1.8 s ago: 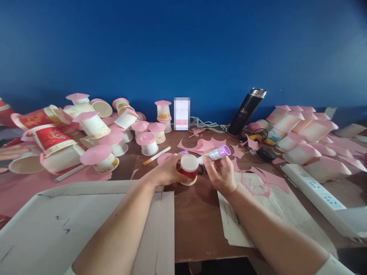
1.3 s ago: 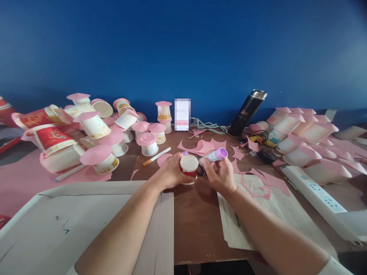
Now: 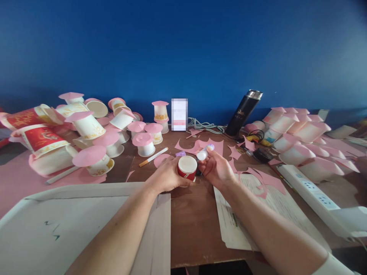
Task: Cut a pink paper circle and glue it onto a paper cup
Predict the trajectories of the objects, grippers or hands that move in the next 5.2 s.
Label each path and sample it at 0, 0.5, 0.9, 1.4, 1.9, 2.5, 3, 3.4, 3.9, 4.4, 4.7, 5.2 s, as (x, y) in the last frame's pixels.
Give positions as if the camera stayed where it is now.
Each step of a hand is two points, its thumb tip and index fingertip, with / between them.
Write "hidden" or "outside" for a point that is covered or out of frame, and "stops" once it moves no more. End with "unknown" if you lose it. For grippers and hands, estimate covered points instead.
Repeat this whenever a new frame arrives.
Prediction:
purple glue stick: (206, 151) (207, 153) (208, 152) (212, 155) (214, 154) (213, 156) (213, 157) (216, 156) (216, 155) (215, 157) (216, 155) (216, 154)
left hand: (195, 184)/(189, 163) (196, 183)/(187, 167) (196, 183)/(187, 167) (196, 183)/(185, 168) (195, 180)/(183, 165) (192, 183)/(188, 165) (194, 181)/(187, 165) (194, 180)/(184, 163) stops
right hand: (207, 147)/(204, 153) (205, 152)/(203, 151) (203, 153)/(204, 152) (200, 158)/(208, 156) (202, 155)/(212, 157) (198, 158)/(207, 158) (199, 160)/(209, 159) (201, 160)/(211, 158) (202, 156)/(212, 157) (200, 159)/(209, 159) (205, 153)/(213, 155) (206, 152)/(213, 156)

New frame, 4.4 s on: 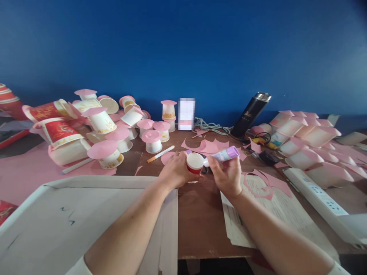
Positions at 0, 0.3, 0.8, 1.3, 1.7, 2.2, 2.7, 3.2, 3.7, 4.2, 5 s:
purple glue stick: (222, 156) (224, 153) (227, 150) (230, 142) (228, 137) (229, 133) (261, 119) (257, 125) (254, 128) (244, 130) (235, 132)
purple glue stick cap: (188, 152) (188, 152) (188, 152) (188, 152) (188, 152) (186, 136) (203, 141) (209, 142) (213, 142) (214, 141) (222, 131)
left hand: (202, 178)/(189, 162) (203, 178)/(189, 162) (203, 179)/(188, 161) (181, 161)/(180, 145) (183, 149)/(184, 148) (185, 144)/(184, 137) (191, 152)/(198, 139) (195, 153)/(204, 140) (197, 156)/(207, 143) (197, 157)/(206, 143) (169, 137)/(170, 127)
right hand: (208, 157)/(216, 157) (213, 151)/(221, 154) (214, 150)/(220, 155) (224, 142)/(221, 151) (223, 142)/(220, 151) (222, 143)/(219, 147) (228, 148)/(224, 138) (224, 149)/(220, 142) (223, 148)/(220, 143) (218, 149)/(216, 149) (230, 138)/(224, 143)

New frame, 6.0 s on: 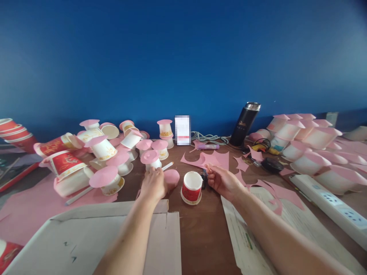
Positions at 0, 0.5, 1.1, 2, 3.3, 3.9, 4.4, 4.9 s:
pink paper circle: (171, 178) (174, 176) (174, 170) (181, 172) (179, 171) (177, 169) (178, 169) (177, 166)
printed white paper sheets: (271, 236) (271, 236) (271, 236) (271, 236) hidden (254, 212) (252, 209) (250, 207)
left hand: (169, 184)/(163, 177) (171, 181)/(166, 176) (172, 178)/(168, 168) (175, 168)/(171, 169) (174, 173)/(173, 169) (174, 170)/(173, 168) (175, 171)/(173, 168) (171, 169)/(171, 165)
right hand: (207, 165)/(208, 169) (207, 166)/(207, 168) (207, 166)/(207, 168) (201, 165)/(198, 164) unknown

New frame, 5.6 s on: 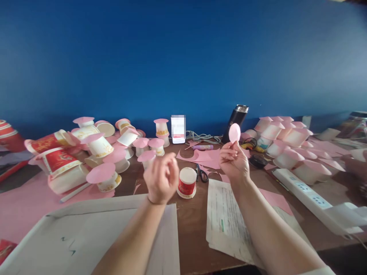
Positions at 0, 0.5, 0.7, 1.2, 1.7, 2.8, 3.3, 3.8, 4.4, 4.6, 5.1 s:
pink paper circle: (235, 134) (248, 118) (305, 80) (195, 159) (191, 169) (188, 175) stops
left hand: (176, 166)/(178, 160) (230, 237)/(218, 234) (234, 242)/(219, 236) (173, 158)/(173, 166) (182, 160)/(174, 173) (181, 169)/(175, 177) (182, 174)/(175, 178) (182, 172)/(175, 176) (183, 174)/(176, 177) stops
right hand: (233, 140)/(234, 142) (250, 125)/(254, 125) (295, 96)/(302, 94) (205, 161)/(208, 166) (201, 163)/(201, 169) (196, 169)/(196, 171) (196, 170)/(194, 171) stops

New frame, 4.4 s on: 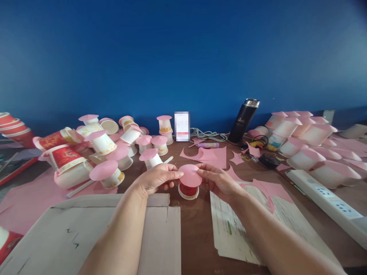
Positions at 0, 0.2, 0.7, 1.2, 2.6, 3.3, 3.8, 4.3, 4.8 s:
left hand: (186, 173)/(179, 177) (186, 175)/(179, 178) (186, 176)/(179, 179) (187, 178)/(182, 179) (189, 169)/(182, 176) (190, 169)/(183, 179) (191, 174)/(183, 179) (192, 181)/(183, 179) (186, 164)/(180, 169)
right hand: (199, 170)/(196, 168) (199, 171)/(196, 169) (199, 171)/(196, 169) (199, 171)/(196, 169) (195, 176)/(188, 166) (198, 173)/(191, 167) (189, 182)/(192, 167) (193, 179)/(192, 167) (194, 179)/(194, 162)

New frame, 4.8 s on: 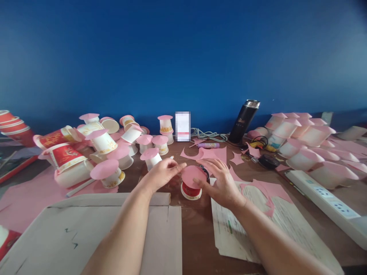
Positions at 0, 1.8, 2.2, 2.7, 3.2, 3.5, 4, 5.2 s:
red paper cup: (192, 190) hidden (183, 164) (192, 167) (193, 168) (194, 165) (198, 167) (196, 169)
pink paper circle: (193, 176) hidden (184, 156) (192, 159) (193, 159) (198, 157) (197, 159) (195, 160)
right hand: (195, 179)/(196, 162) (220, 158)/(214, 148) (218, 155)/(211, 155) (201, 167)/(196, 155) (200, 166)/(195, 158) (205, 163)/(198, 160) (204, 164)/(198, 155) (203, 163)/(200, 157)

